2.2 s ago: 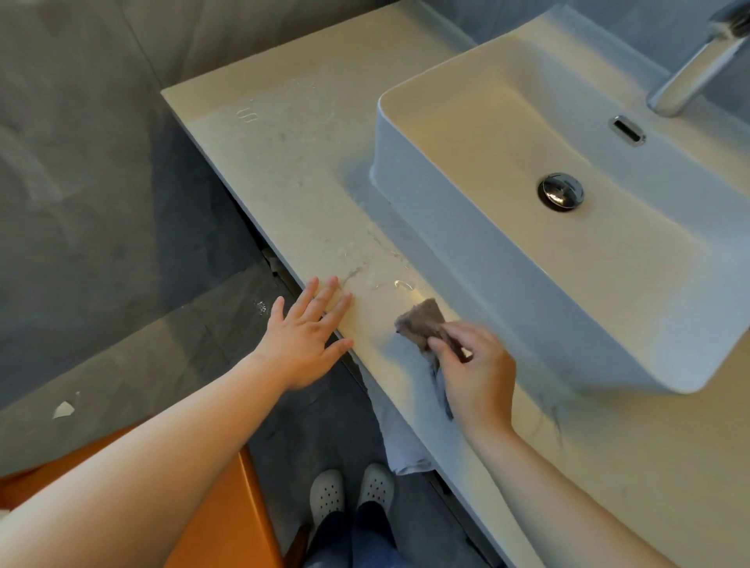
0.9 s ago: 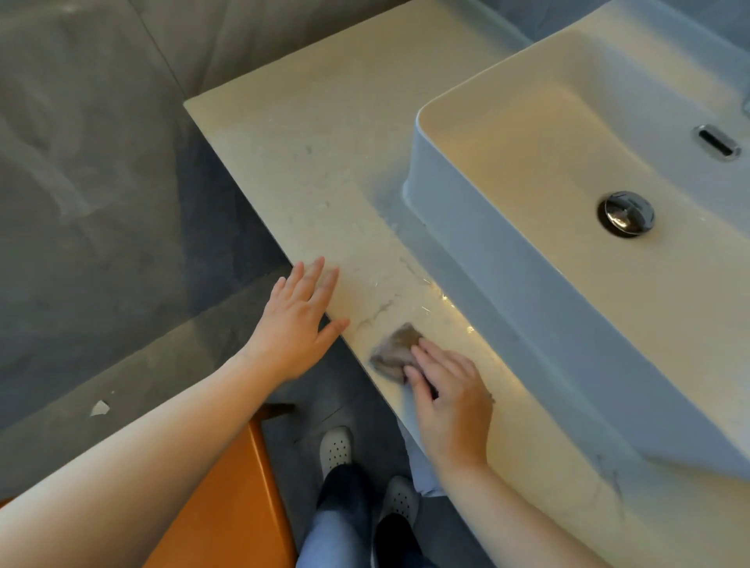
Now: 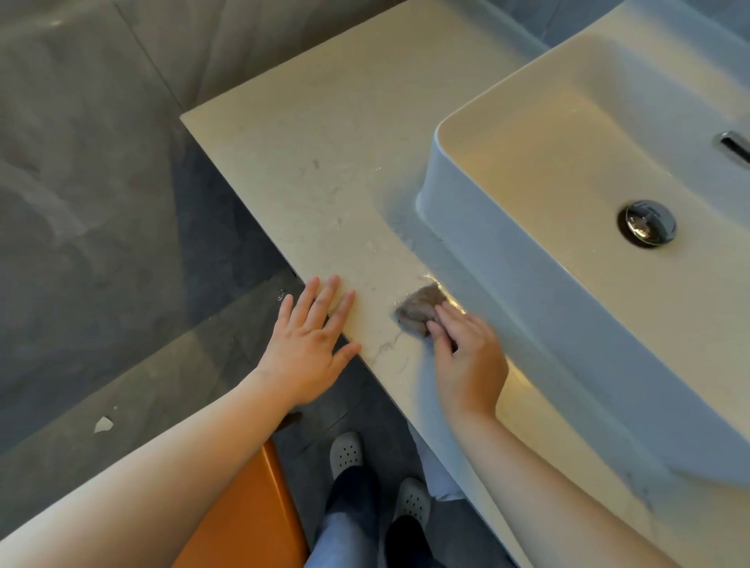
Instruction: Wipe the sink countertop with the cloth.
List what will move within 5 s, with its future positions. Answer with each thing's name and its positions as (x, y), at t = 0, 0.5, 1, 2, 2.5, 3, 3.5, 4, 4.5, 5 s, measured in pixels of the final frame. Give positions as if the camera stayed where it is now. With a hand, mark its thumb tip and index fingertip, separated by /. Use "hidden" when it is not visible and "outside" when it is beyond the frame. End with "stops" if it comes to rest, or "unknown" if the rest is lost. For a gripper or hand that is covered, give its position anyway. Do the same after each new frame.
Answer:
small gray cloth: (422, 312) (411, 325) (427, 260) (412, 230) (372, 236) (318, 314) (392, 253) (403, 240) (401, 156) (358, 55)
left hand: (358, 342)/(350, 286) (329, 316)/(320, 263) (342, 310)/(322, 254) (317, 304)/(319, 255) (307, 265)/(289, 219) (290, 253)/(287, 220) (295, 254)/(287, 219) (305, 256)/(285, 218) (300, 202)/(294, 180) (263, 76)/(277, 64)
right hand: (434, 325)/(437, 306) (424, 327)/(422, 306) (438, 271)/(443, 258) (425, 237)/(429, 229) (385, 245)/(387, 231) (336, 309)/(320, 301) (383, 272)/(404, 237) (405, 255)/(403, 239) (399, 169)/(392, 159) (349, 61)/(349, 56)

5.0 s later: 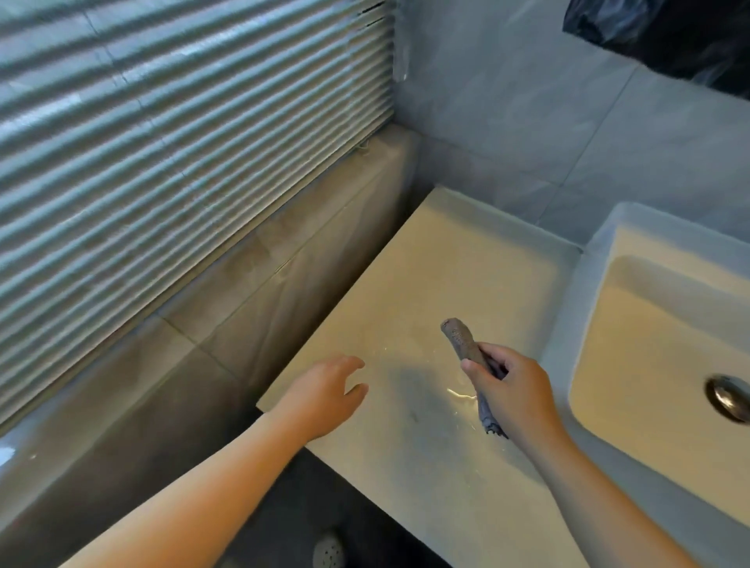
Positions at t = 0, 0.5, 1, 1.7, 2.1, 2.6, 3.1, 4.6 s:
small gray cloth: (471, 354) (462, 257) (458, 201) (436, 195) (428, 212) (457, 201) (453, 222) (506, 224)
left hand: (369, 378)/(366, 349) (376, 289)/(373, 271) (402, 252)/(396, 226) (412, 248)/(405, 220) (412, 249)/(404, 222) (412, 249)/(404, 222) (413, 249)/(404, 225) (419, 254)/(417, 234)
right hand: (465, 361)/(461, 354) (458, 260)/(457, 252) (456, 208)/(462, 197) (439, 205)/(442, 195) (437, 217)/(433, 209) (464, 208)/(465, 200) (462, 231)/(459, 218) (513, 234)/(513, 223)

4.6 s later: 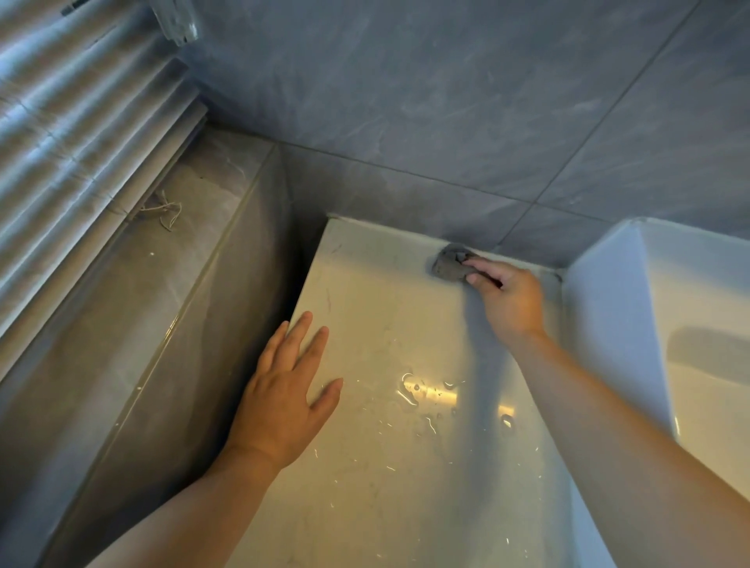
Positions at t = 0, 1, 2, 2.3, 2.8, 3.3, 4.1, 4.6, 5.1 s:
small gray cloth: (454, 263) (498, 264) (526, 271) (502, 295) (538, 336) (496, 356) (518, 353) (469, 382) (478, 368)
right hand: (468, 278)/(463, 260) (514, 286)/(513, 268) (535, 297)/(532, 283) (511, 319)/(511, 301) (545, 363)/(546, 343) (501, 384)/(508, 363) (517, 379)/(525, 363) (479, 403)/(479, 393) (479, 395)/(479, 377)

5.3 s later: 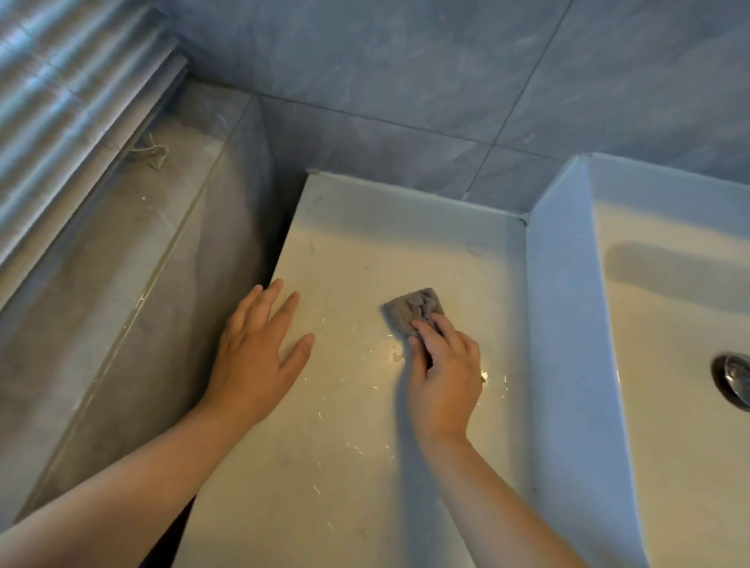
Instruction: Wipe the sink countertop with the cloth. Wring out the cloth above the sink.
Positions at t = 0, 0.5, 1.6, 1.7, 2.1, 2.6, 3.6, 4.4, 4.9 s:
small gray cloth: (414, 312) (396, 247) (280, 260) (270, 277) (280, 369) (439, 458) outside outside outside
left hand: (308, 337)/(294, 296) (292, 387)/(276, 341) (258, 427)/(265, 399) (258, 425)/(263, 399) (228, 445)/(229, 406) (451, 440)/(455, 416) outside outside outside
right hand: (415, 338)/(415, 324) (411, 264)/(402, 253) (297, 272)/(286, 262) (288, 291)/(278, 279) (308, 379)/(291, 373) (485, 487)/(460, 462) outside outside outside

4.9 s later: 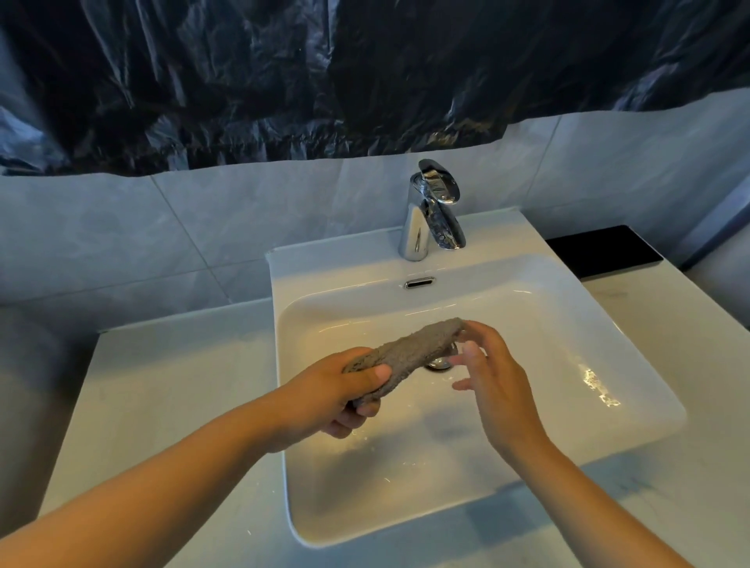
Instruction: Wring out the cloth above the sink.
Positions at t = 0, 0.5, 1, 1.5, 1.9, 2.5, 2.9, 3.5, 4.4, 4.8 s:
small gray cloth: (404, 355) (395, 365) (397, 369) (384, 389) (386, 386) (382, 401) (392, 369) (401, 389) (395, 398) (403, 413)
left hand: (396, 368)/(385, 382) (404, 403)/(393, 382) (386, 380)/(381, 381) (381, 424)/(370, 418) (374, 409)/(371, 393) (366, 403)/(364, 387) (382, 383)/(388, 364) (396, 402)/(412, 414) (377, 402)/(378, 384) (385, 420)/(384, 402)
right hand: (467, 340)/(453, 319) (421, 316)/(411, 335) (403, 324)/(400, 343) (420, 350)/(402, 383) (408, 359)/(391, 384) (388, 402)/(390, 422) (401, 333)/(398, 365) (431, 340)/(408, 355) (398, 405)/(395, 421) (402, 412)/(399, 434)

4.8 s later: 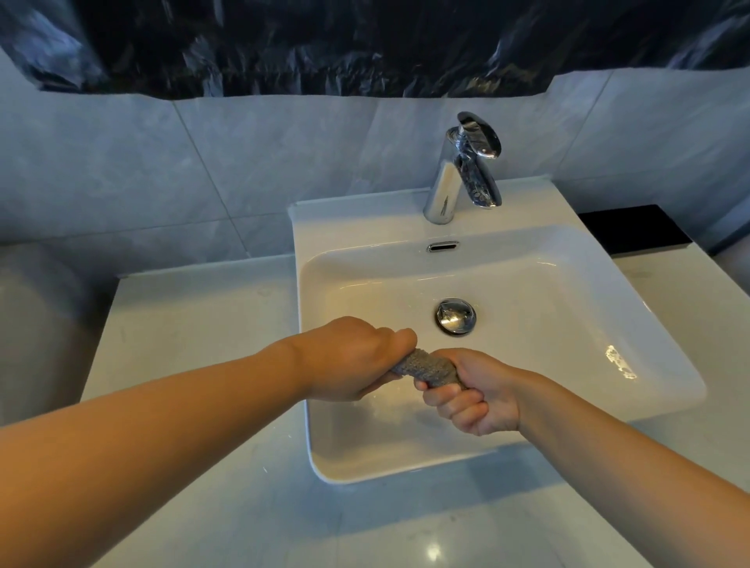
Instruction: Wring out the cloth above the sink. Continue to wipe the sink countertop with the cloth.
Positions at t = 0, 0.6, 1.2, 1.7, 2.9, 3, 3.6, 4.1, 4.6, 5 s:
small gray cloth: (425, 367) (307, 391) (145, 450) (169, 430) (268, 334) (266, 336) (233, 377) (268, 358) (210, 384) (194, 384)
left hand: (408, 371)/(407, 356) (289, 338)/(303, 368) (112, 366)/(142, 390) (125, 434)/(138, 427) (107, 459)/(116, 443) (116, 488)/(123, 462) (124, 502)/(123, 466) (125, 509)/(121, 471) (123, 507)/(122, 469) (109, 506)/(114, 473)
right hand: (423, 367)/(422, 386) (333, 411)/(310, 378) (119, 466)/(161, 430) (182, 401)/(202, 400) (292, 344)/(289, 344) (291, 353)/(285, 349) (255, 387)/(238, 382) (273, 373)/(281, 363) (220, 392)/(215, 383) (208, 395)/(204, 381)

